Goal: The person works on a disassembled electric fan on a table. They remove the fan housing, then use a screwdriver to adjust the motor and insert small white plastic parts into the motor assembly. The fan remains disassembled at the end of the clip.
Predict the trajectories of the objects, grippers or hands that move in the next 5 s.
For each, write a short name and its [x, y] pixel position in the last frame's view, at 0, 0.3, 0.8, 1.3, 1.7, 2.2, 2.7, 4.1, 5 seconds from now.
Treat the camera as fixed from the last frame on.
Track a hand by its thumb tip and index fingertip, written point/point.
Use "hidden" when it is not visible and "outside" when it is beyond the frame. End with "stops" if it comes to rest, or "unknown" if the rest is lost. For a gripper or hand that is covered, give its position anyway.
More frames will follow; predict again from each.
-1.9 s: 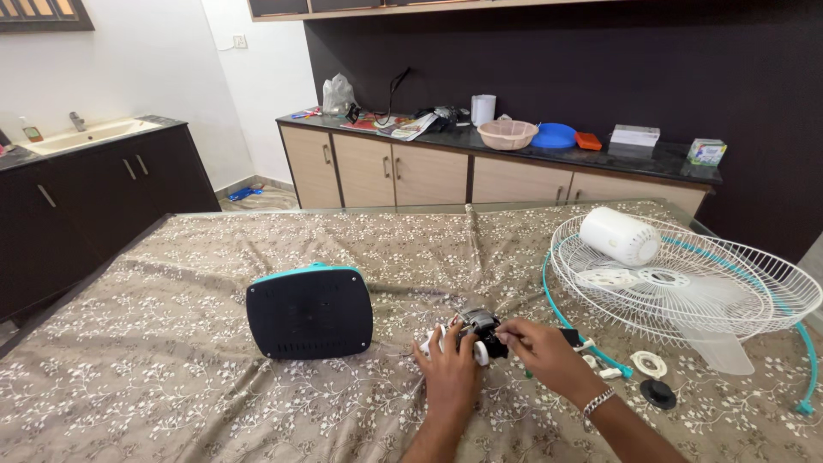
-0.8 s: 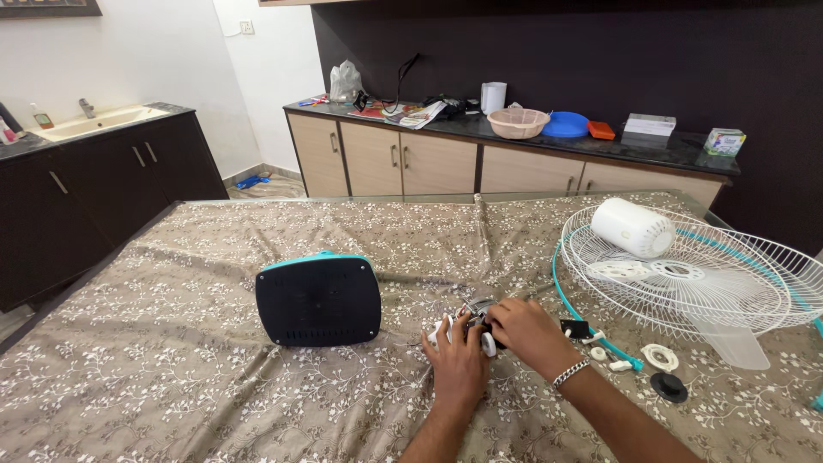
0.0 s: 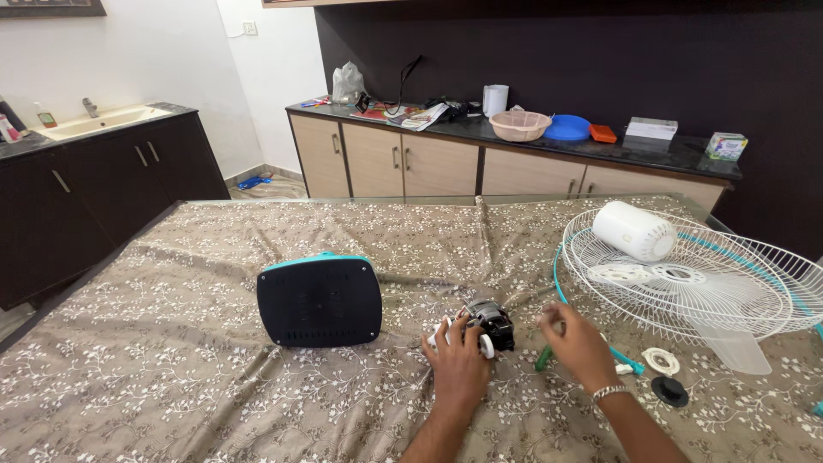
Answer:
green screwdriver: [544, 356] [547, 357] [559, 334] [545, 318] [516, 340] [519, 336] [519, 344] [502, 328] [501, 327]
right hand: [539, 319]/[543, 314] [527, 367]/[545, 356] [549, 337]/[545, 340] [537, 323]/[532, 316] [509, 345]/[514, 332] [509, 342]/[518, 330] [505, 347]/[519, 336] [506, 347]/[505, 327] [502, 345]/[496, 323]

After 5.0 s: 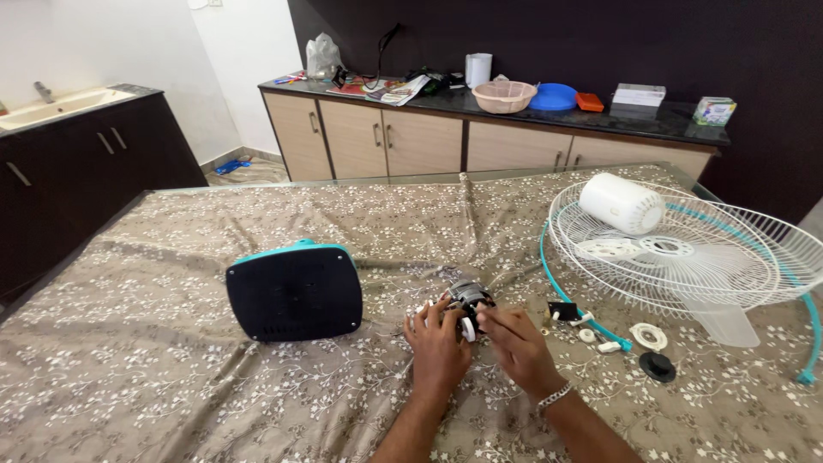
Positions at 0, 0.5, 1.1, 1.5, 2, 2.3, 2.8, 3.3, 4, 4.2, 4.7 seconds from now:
green screwdriver: [481, 315] [480, 315] [474, 312] [471, 310] [466, 308] [468, 324] [491, 333] [497, 322] [494, 325] [494, 325] [477, 312]
right hand: [486, 331]/[479, 309] [488, 334]/[477, 319] [485, 332]/[479, 313] [474, 328]/[463, 312] [472, 326]/[471, 306] [483, 324]/[470, 307] [480, 336]/[483, 325] [489, 326]/[495, 315] [487, 327]/[489, 317] [487, 326]/[489, 317] [484, 324]/[482, 308]

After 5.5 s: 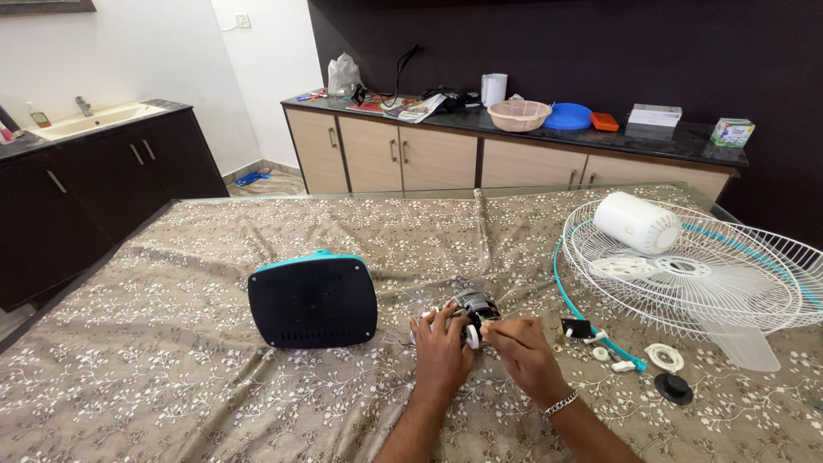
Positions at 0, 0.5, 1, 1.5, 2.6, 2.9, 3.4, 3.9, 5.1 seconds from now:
green screwdriver: [486, 325] [488, 324] [489, 324] [502, 336] [491, 326] [487, 320] [486, 321] [486, 322] hidden

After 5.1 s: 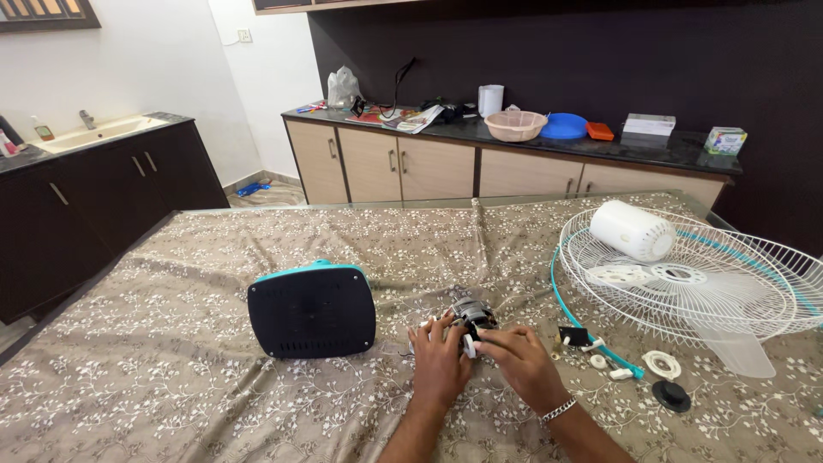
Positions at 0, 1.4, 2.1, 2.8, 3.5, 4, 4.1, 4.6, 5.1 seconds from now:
black square plastic cover: [574, 336] [574, 336] [574, 336] [558, 320] [522, 330] [513, 346] [511, 347] [510, 348] [510, 354]
left hand: [465, 357]/[462, 327] [469, 352]/[454, 330] [469, 349]/[458, 323] [471, 348]/[459, 325] [489, 357]/[458, 323] [458, 346]/[446, 317] [455, 341]/[447, 317] [479, 416]/[474, 391] [486, 378]/[487, 370]
right hand: [494, 356]/[481, 344] [514, 347]/[527, 345] [571, 328]/[582, 322] [555, 320]/[562, 320] [530, 327]/[524, 330] [513, 346]/[514, 343] [512, 347]/[508, 338] [512, 352]/[507, 343] [524, 334]/[529, 331]

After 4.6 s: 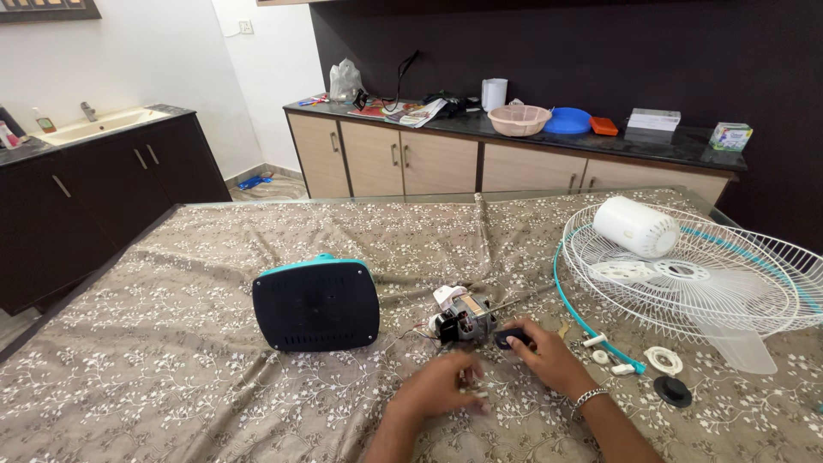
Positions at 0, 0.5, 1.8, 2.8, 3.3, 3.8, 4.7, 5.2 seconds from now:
thin white plastic shaft: hidden hidden [524, 345] [520, 348] [519, 343] [507, 341] [512, 354] [516, 351]
small white plastic gear: [601, 356] [601, 356] hidden [602, 350] [597, 338] [538, 347] [536, 353] [537, 357]
white cylindrical plastic knob: [595, 341] [595, 341] [570, 311] [570, 319] stops
left hand: [478, 405]/[474, 381] [485, 368]/[487, 360] [525, 342]/[523, 335] [516, 343]/[518, 334] [512, 338]/[514, 329] [505, 343]/[497, 339] [518, 358]/[509, 349] [516, 355]/[510, 348]
right hand: [511, 342]/[507, 333] [524, 325]/[528, 322] [566, 320]/[567, 316] [603, 344]/[597, 339] [591, 347]/[598, 337] [536, 362]/[534, 339] [537, 371]/[536, 343] [534, 374]/[532, 348]

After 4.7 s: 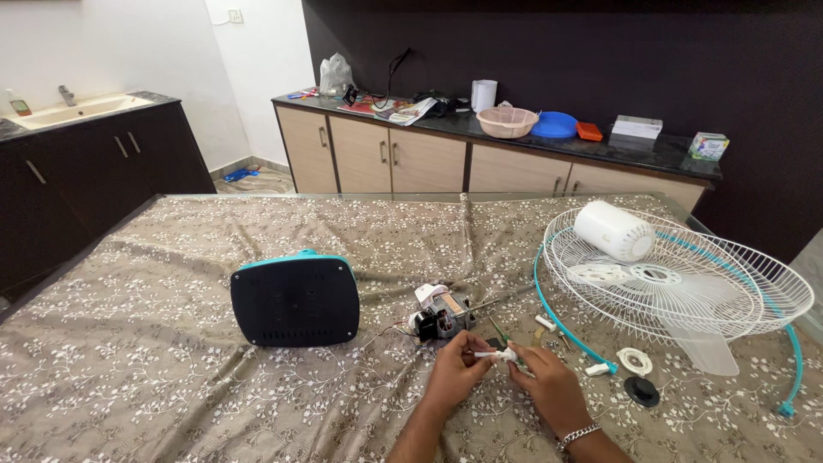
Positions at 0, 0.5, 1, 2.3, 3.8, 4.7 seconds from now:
thin white plastic shaft: [487, 355] [491, 352] [490, 352] [508, 344] [501, 358] [449, 342]
small white plastic gear: [509, 354] [509, 358] [516, 348] [501, 352] [496, 356] [442, 337]
left hand: [493, 359]/[485, 350] [491, 356]/[486, 349] [490, 363]/[489, 344] [496, 365]/[481, 330] [427, 325]/[414, 306] [435, 348]/[426, 321]
right hand: [510, 372]/[511, 344] [508, 375]/[507, 350] [514, 363]/[513, 338] [510, 368]/[505, 345] [506, 370]/[506, 358] [447, 348]/[453, 343]

